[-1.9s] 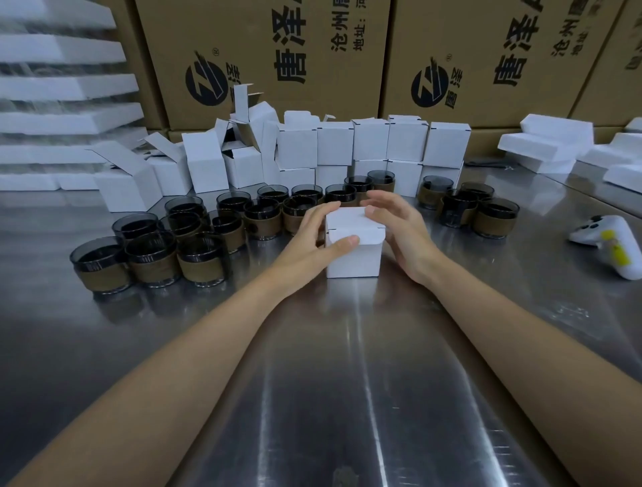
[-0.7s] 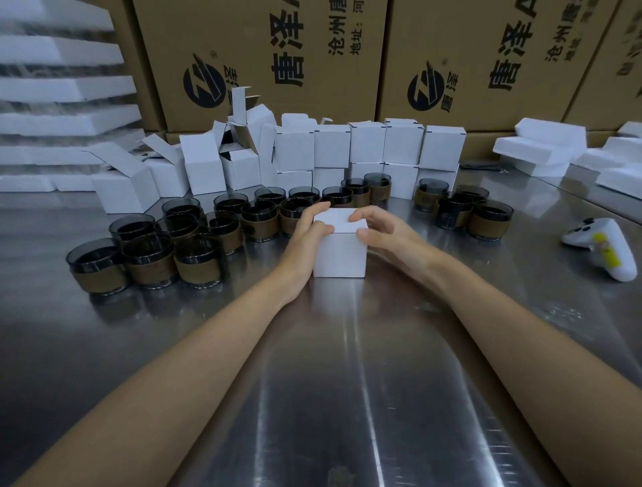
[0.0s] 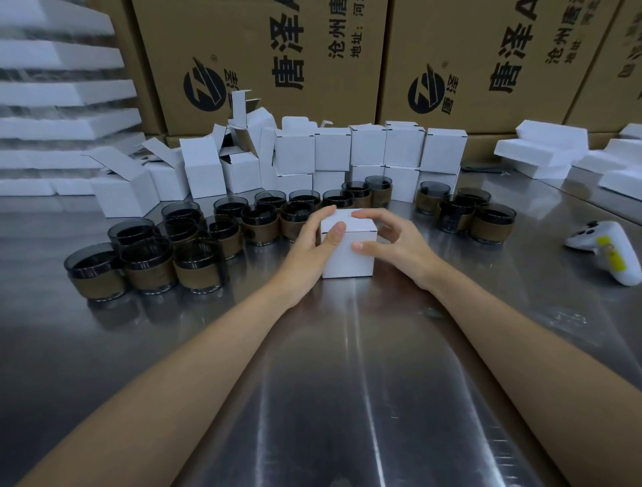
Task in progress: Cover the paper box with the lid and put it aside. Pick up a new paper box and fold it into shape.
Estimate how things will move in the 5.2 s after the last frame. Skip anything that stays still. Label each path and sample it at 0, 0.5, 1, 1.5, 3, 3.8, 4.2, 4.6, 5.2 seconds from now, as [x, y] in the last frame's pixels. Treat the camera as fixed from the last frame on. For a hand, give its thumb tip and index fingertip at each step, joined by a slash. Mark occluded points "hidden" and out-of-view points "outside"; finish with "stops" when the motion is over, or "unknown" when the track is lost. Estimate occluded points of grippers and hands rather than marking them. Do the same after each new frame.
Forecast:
white paper box: [348, 245] [421, 171] [505, 168] [477, 180] stops
white paper box: [257, 130] [257, 130] [257, 130] [257, 130] [257, 130] [259, 123] [264, 119] [241, 69] [337, 226]
left hand: [343, 220]/[338, 204] [356, 257]/[354, 218] [361, 256]/[367, 233] [361, 261]/[370, 249] [295, 220]/[304, 210] [249, 116]/[246, 110] [257, 108]/[253, 109] [256, 76]/[247, 58] [354, 220]/[316, 181]
right hand: [352, 242]/[352, 217] [426, 172]/[440, 149] [506, 162]/[525, 150] [482, 182]/[488, 171] [319, 228]/[326, 250] [288, 230]/[302, 244] [284, 230]/[299, 244] [286, 228]/[297, 241] [390, 222]/[380, 219]

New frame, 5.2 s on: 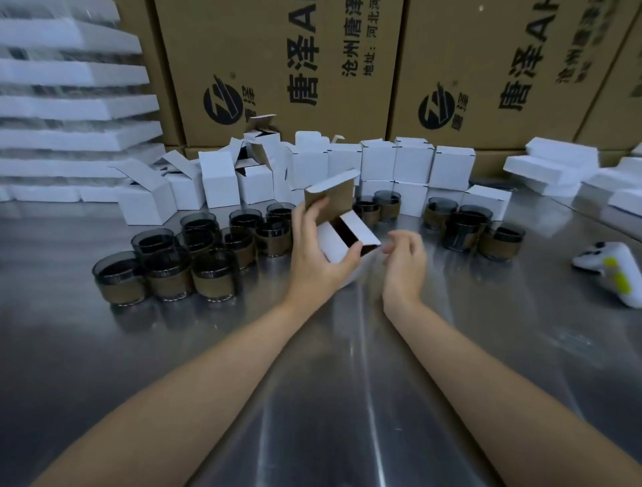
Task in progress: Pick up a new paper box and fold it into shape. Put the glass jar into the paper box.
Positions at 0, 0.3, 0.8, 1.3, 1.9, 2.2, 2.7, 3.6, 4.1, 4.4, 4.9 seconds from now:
white paper box: [346, 241] [343, 264] [348, 256] [349, 256] [364, 263] [367, 267] [368, 268] [361, 259] [357, 256] [367, 263] [369, 270]
dark glass jar with brown sleeve: [462, 232] [462, 232] [462, 232] [462, 232] [462, 232] [462, 232] [462, 232] [406, 244] [413, 227] [405, 197] [364, 227]
left hand: [363, 236]/[327, 198] [339, 228]/[322, 203] [300, 235]/[313, 220] [346, 231]/[318, 225] [356, 256]/[349, 238] [368, 263]/[354, 241] [372, 286]/[339, 225] [361, 270]/[332, 223] [359, 269]/[327, 220] [368, 281]/[338, 222] [372, 284]/[341, 226]
right hand: [397, 238]/[387, 235] [350, 228]/[353, 217] [393, 232]/[392, 215] [374, 230]/[360, 257] [391, 237]/[379, 208] [415, 212]/[381, 215] [398, 223]/[372, 244] [421, 236]/[408, 226] [419, 221]/[419, 227] [419, 192]/[422, 196] [362, 225]/[375, 222]

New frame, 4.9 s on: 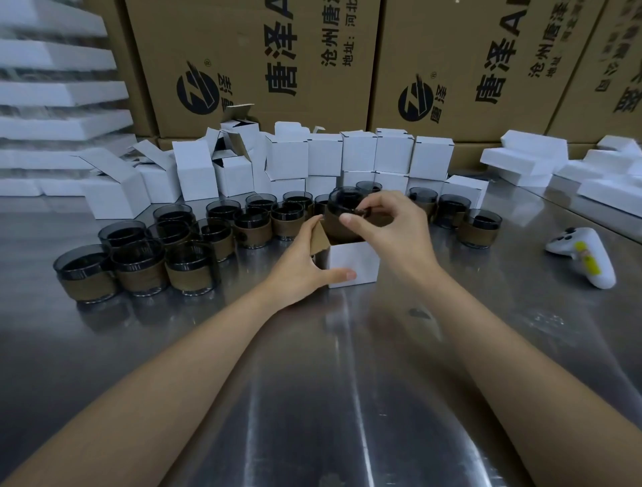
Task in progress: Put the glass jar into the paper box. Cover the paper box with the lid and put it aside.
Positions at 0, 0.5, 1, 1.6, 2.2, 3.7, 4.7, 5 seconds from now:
white paper box: [352, 259] [347, 255] [344, 252] [341, 253] [340, 252] [341, 252] [417, 183] [495, 147]
dark glass jar with brown sleeve: [346, 214] [340, 233] [340, 233] [340, 233] [340, 233] hidden hidden hidden
left hand: [355, 273]/[323, 215] [351, 265]/[314, 209] [273, 212]/[292, 212] [263, 211]/[295, 224] [315, 225]/[328, 228] [330, 233]/[333, 217] [313, 229]/[317, 223] [332, 248]/[340, 242]
right hand: [344, 212]/[357, 209] [364, 216]/[355, 227] [386, 221]/[373, 217] [365, 221]/[348, 224] [360, 223]/[347, 220] [358, 230]/[345, 220] [430, 185]/[441, 162] [507, 139]/[527, 125]

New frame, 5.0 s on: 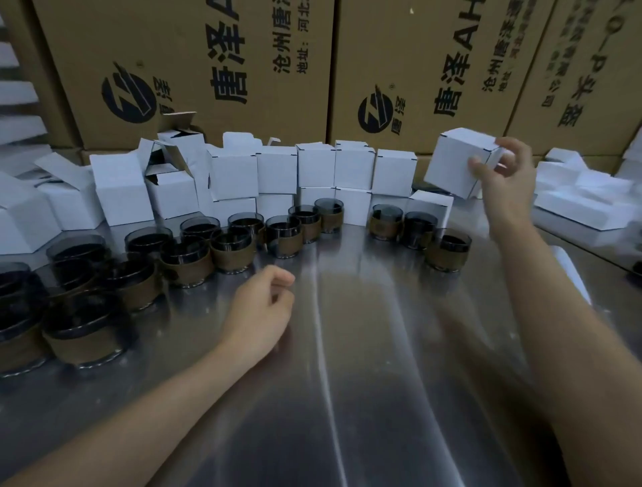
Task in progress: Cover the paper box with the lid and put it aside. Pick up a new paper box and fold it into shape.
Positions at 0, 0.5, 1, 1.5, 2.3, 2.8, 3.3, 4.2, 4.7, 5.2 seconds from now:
white paper box: [461, 164] [435, 180] stops
white paper box: [20, 219] [20, 219] [20, 219] [20, 219] outside [7, 210] [228, 174] [282, 283] [290, 284] [289, 277]
left hand: [284, 285]/[294, 277] [290, 292]/[306, 284] [282, 291]/[292, 286] [246, 272]/[255, 262] [28, 176]/[8, 182] [48, 185]/[22, 194] [166, 142]/[175, 151] [281, 265]/[234, 235] [269, 253]/[248, 235] [229, 267]/[244, 252]
right hand: [474, 155]/[493, 140] [446, 172]/[456, 160] [419, 158]/[424, 142] [255, 244]/[267, 274] [257, 270]/[272, 286] [262, 270]/[278, 291] [294, 250]/[293, 275] [286, 270]/[292, 254] [324, 246]/[318, 247] [320, 266]/[298, 275]

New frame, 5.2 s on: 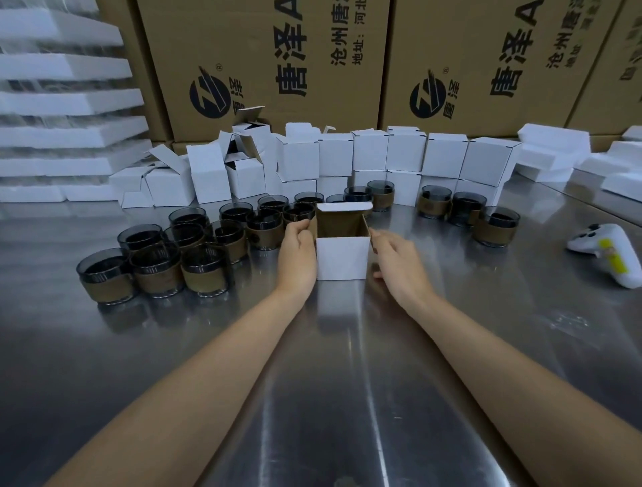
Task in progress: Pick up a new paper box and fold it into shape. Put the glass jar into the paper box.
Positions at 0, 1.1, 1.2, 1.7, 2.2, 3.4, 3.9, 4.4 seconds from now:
white paper box: [342, 250] [361, 261] [361, 262] [372, 264] [356, 252] [357, 254] [364, 267] [362, 265]
dark glass jar with brown sleeve: [496, 227] [496, 227] [496, 227] [496, 227] [489, 225] [416, 195] [362, 215] [356, 236]
left hand: [301, 232]/[312, 221] [329, 234]/[340, 215] [329, 237]/[339, 208] [375, 276]/[359, 222] [360, 261]/[330, 211] [360, 262]/[327, 211] [368, 271]/[341, 216] [369, 270]/[337, 214]
right hand: [376, 233]/[356, 240] [394, 229]/[371, 206] [388, 229]/[366, 210] [401, 218]/[380, 221] [474, 237]/[473, 215] [431, 187]/[426, 189] [364, 216]/[361, 213] [363, 234]/[364, 240]

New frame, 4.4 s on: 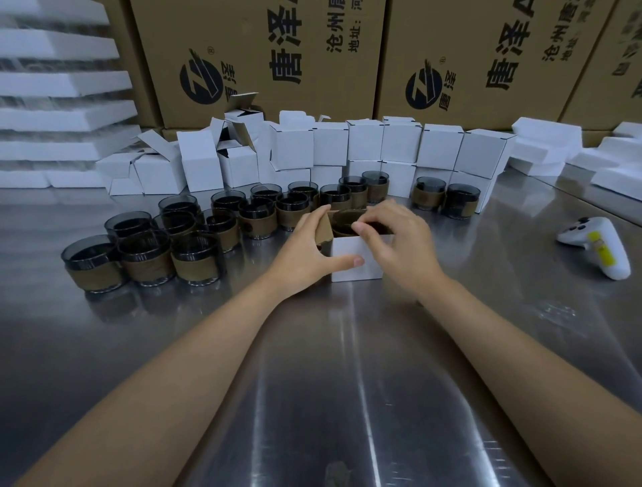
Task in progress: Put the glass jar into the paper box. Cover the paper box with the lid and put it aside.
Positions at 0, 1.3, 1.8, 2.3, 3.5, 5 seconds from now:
white paper box: [356, 254] [350, 246] [348, 247] [348, 246] [344, 247] [512, 205]
left hand: [363, 259]/[332, 203] [321, 213]/[332, 216] [326, 227]/[325, 215] [315, 225]/[335, 218] [334, 226]/[338, 219] [339, 227]/[347, 214]
right hand: [357, 223]/[358, 229] [371, 219]/[361, 221] [373, 213]/[359, 219] [374, 216]/[358, 203] [361, 221]/[352, 222] [505, 209]/[528, 190]

